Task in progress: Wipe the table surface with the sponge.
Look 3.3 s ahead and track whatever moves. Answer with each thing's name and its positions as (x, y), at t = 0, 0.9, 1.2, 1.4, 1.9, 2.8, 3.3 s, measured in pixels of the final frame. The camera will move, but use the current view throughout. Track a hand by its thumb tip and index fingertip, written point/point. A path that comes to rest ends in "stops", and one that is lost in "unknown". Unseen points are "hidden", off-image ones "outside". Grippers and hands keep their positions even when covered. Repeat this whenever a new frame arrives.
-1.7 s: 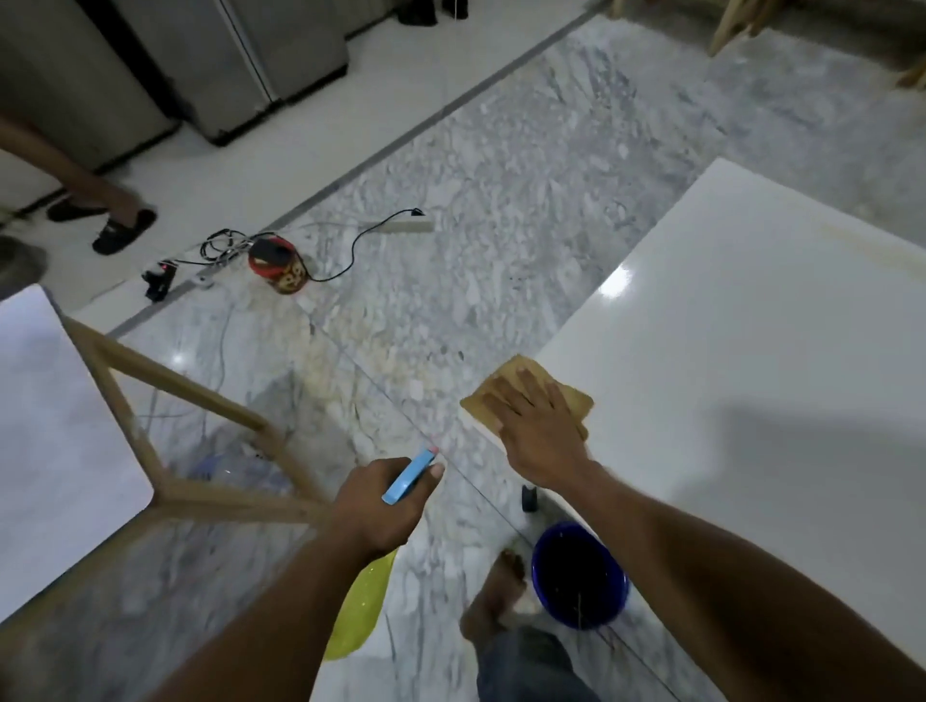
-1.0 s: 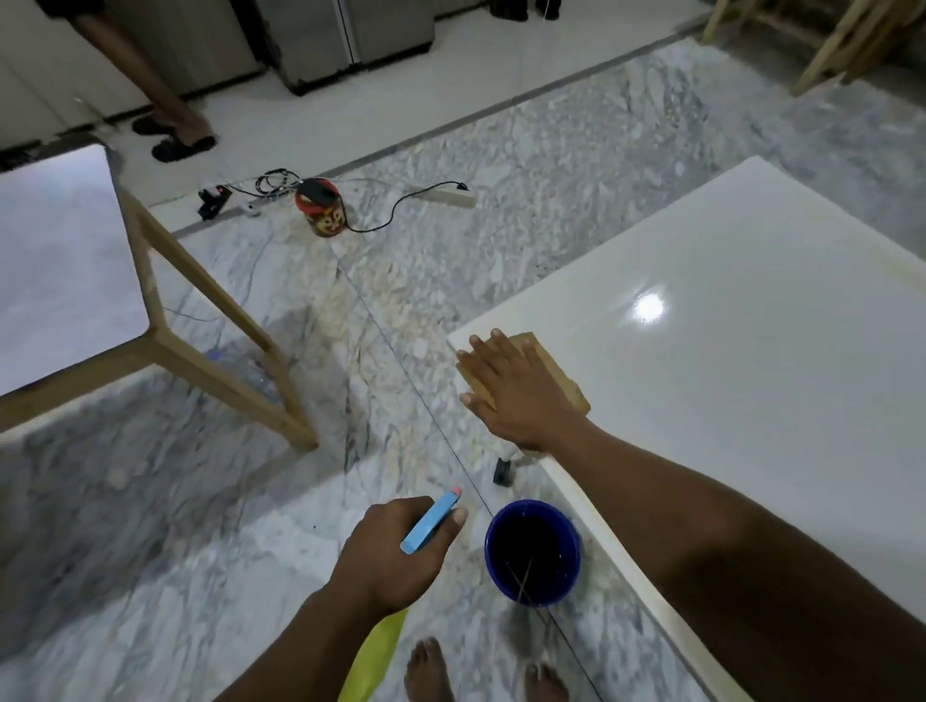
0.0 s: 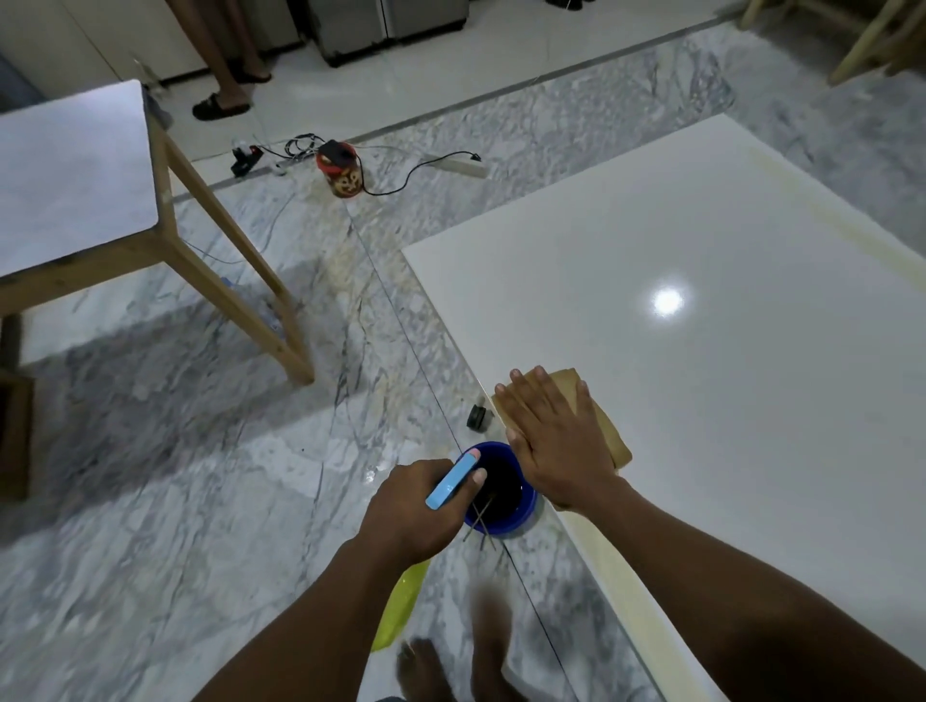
folded tan cleaning cloth: (564, 418) (727, 685) outside outside outside outside outside
yellow spray bottle with blue top: (404, 589) outside outside outside outside outside outside
left hand: (484, 468)/(475, 508) outside outside outside outside outside outside
right hand: (516, 429)/(507, 385) (655, 696)/(647, 621) outside outside outside outside outside

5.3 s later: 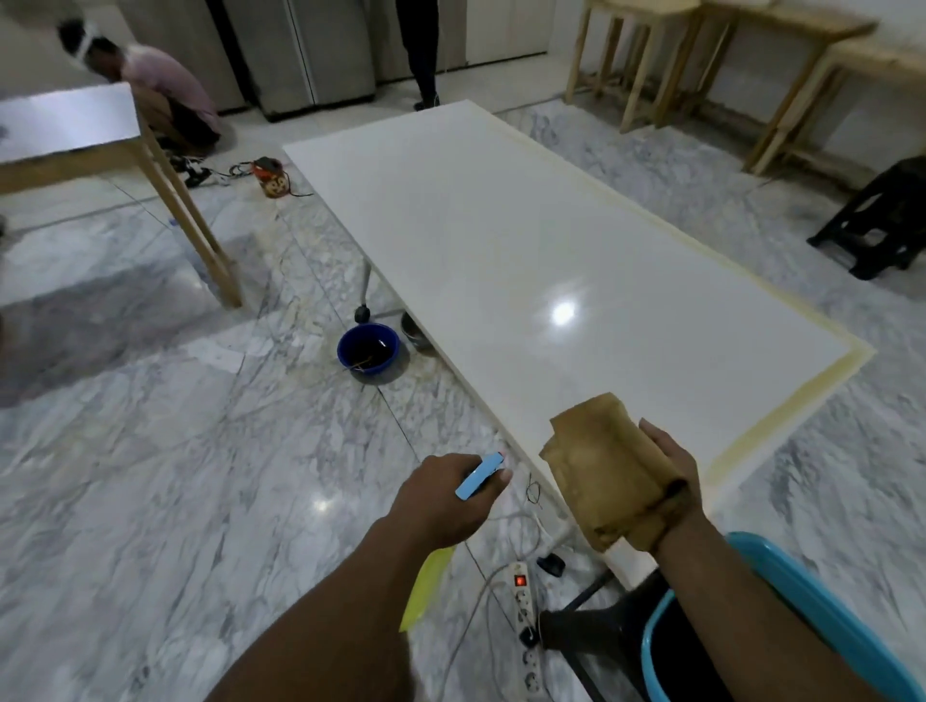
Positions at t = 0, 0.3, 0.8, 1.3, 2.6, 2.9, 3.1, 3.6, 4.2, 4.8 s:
folded tan cleaning cloth: (612, 470) (429, 341) (346, 237) (303, 138) (311, 171) (328, 191) (349, 215) (395, 269) (484, 379) (647, 578)
yellow spray bottle with blue top: (431, 572) (322, 425) (248, 304) (222, 181) (216, 194) (231, 213) (243, 233) (258, 280) (305, 400) (488, 606)
left hand: (506, 467)/(473, 501) (408, 357)/(375, 380) (303, 240)/(294, 268) (263, 132)/(249, 155) (258, 168)/(240, 176) (275, 185)/(256, 192) (289, 201)/(272, 210) (315, 241)/(297, 250) (378, 341)/(350, 364) (585, 516)/(551, 545)
right hand: (641, 426)/(606, 439) (451, 306)/(424, 320) (364, 215)/(344, 213) (309, 119)/(303, 120) (310, 189)/(293, 166) (323, 211)/(308, 186) (341, 236)/(328, 211) (392, 289)/(370, 262) (489, 410)/(456, 374) (670, 633)/(615, 591)

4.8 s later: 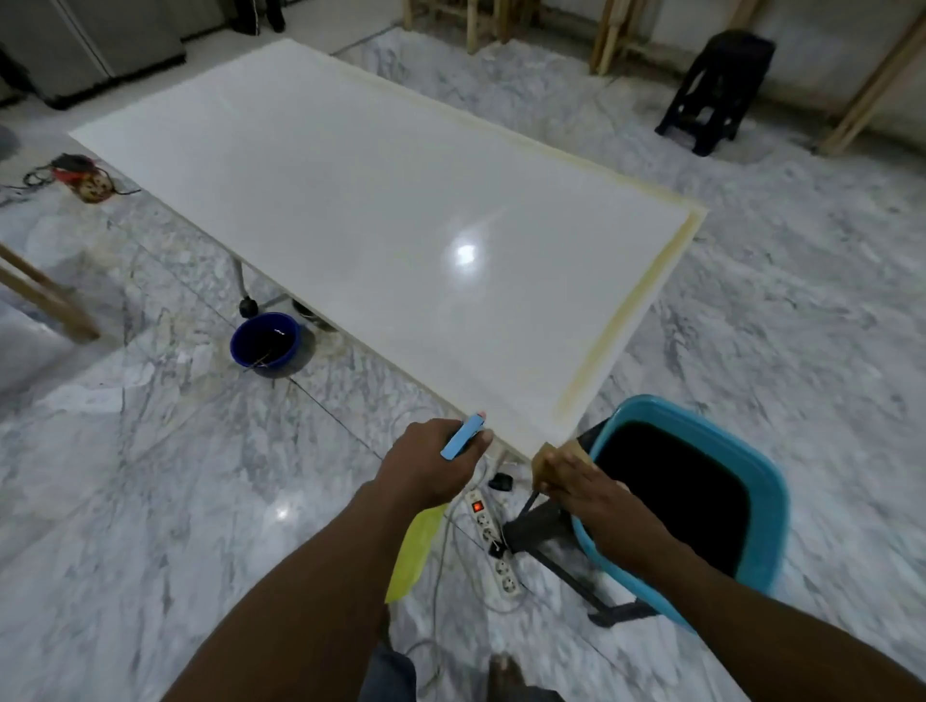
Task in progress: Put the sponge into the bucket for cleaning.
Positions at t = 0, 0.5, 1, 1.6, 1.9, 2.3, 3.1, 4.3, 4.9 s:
folded tan cleaning cloth: (564, 463) (658, 396) (612, 269) (650, 290) (691, 244) (689, 209) (659, 250) (583, 447) (680, 279)
yellow spray bottle with blue top: (420, 538) (481, 418) (468, 245) (540, 250) (599, 200) (612, 170) (594, 190) (459, 374) (566, 253)
left hand: (490, 428)/(464, 463) (583, 350)/(537, 375) (583, 258)/(545, 266) (631, 190)/(600, 210) (665, 140)/(641, 162) (663, 119)/(647, 152) (637, 139)/(625, 157) (560, 329)/(528, 339) (667, 230)/(634, 237)
right hand: (591, 500)/(541, 484) (713, 369)/(667, 367) (656, 245)/(609, 254) (678, 256)/(655, 267) (703, 214)/(695, 223) (672, 197)/(705, 188) (647, 243)/(674, 231) (623, 424)/(608, 418) (708, 257)/(690, 258)

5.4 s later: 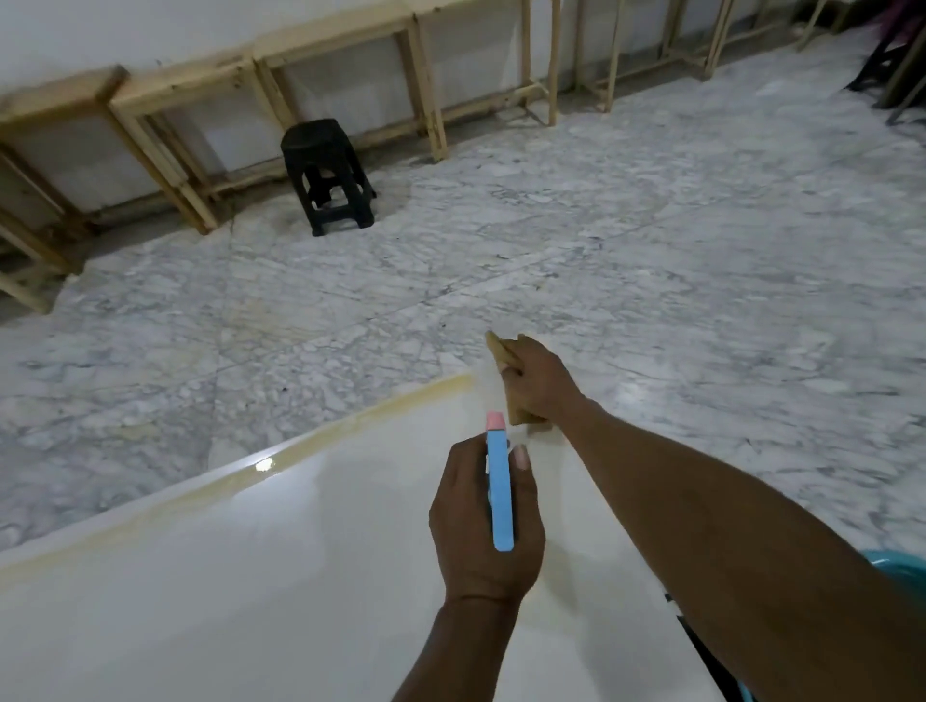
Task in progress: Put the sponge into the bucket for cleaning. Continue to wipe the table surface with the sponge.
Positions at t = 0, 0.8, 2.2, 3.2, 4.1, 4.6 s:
folded tan cleaning cloth: (515, 381) (628, 616) hidden outside outside (708, 107)
yellow spray bottle with blue top: (501, 547) outside hidden outside outside (770, 278)
left hand: (519, 455)/(515, 462) (523, 551)/(514, 575) unknown
right hand: (504, 365)/(504, 346) (627, 616)/(608, 558) unknown

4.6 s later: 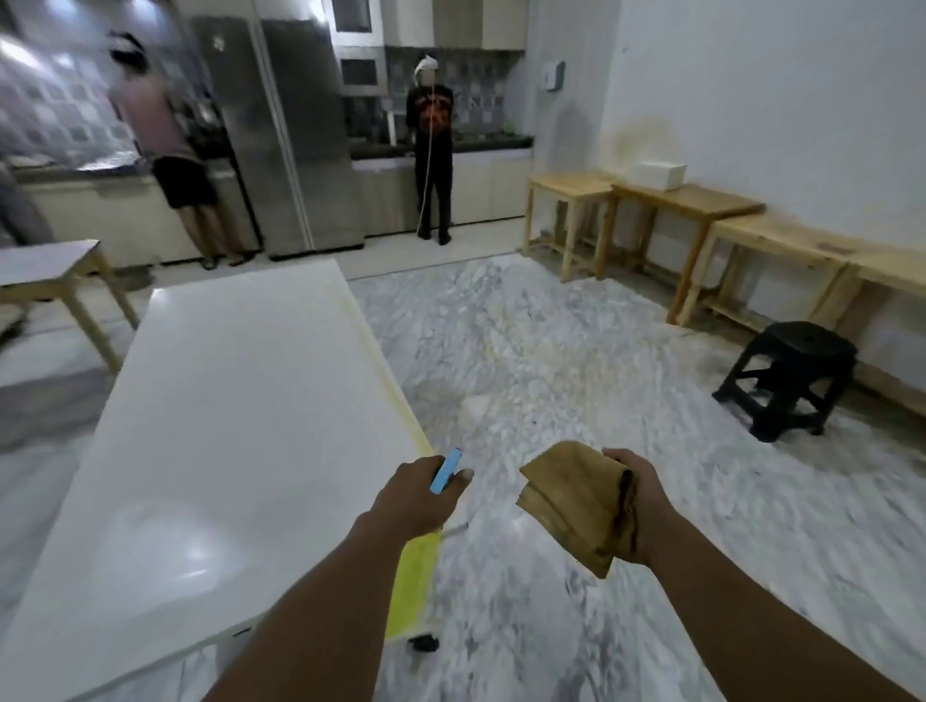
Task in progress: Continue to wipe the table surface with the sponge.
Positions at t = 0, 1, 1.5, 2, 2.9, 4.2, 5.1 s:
folded tan cleaning cloth: (579, 501) (450, 254) (385, 241) (342, 247) (300, 265) (323, 251) (289, 273)
yellow spray bottle with blue top: (414, 570) (409, 303) (351, 273) (317, 255) (291, 248) (304, 273) (288, 265)
left hand: (469, 467)/(441, 492) (404, 255)/(398, 268) (346, 232)/(342, 248) (312, 221)/(307, 237) (284, 231)/(283, 243) (290, 247)/(289, 262) (273, 245)/(274, 260)
right hand: (593, 447)/(584, 470) (450, 236)/(445, 243) (385, 225)/(377, 231) (338, 234)/(333, 244) (294, 260)/(295, 254) (325, 244)/(318, 245) (280, 278)/(275, 270)

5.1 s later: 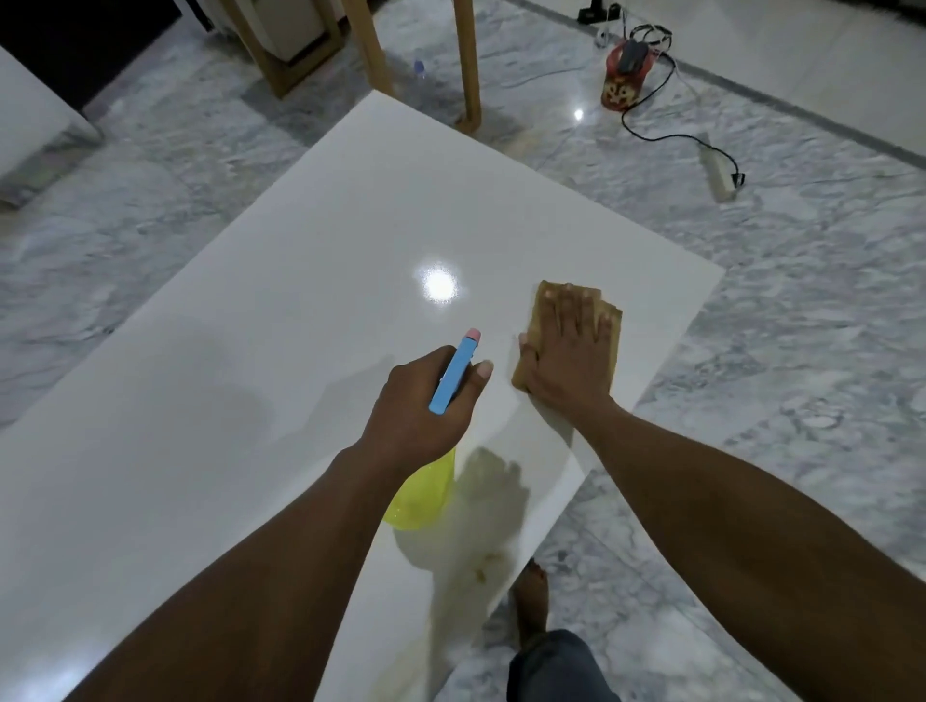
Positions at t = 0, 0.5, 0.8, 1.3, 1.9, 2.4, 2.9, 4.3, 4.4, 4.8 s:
folded tan cleaning cloth: (569, 336) (549, 466) (467, 593) outside outside outside outside outside outside outside
yellow spray bottle with blue top: (424, 485) (334, 650) outside outside outside outside outside outside outside outside
left hand: (488, 357)/(465, 382) (405, 505)/(385, 517) outside outside outside outside outside unknown
right hand: (529, 338)/(555, 296) (505, 457)/(550, 418) (424, 581)/(478, 540) outside/(397, 664) outside outside outside unknown

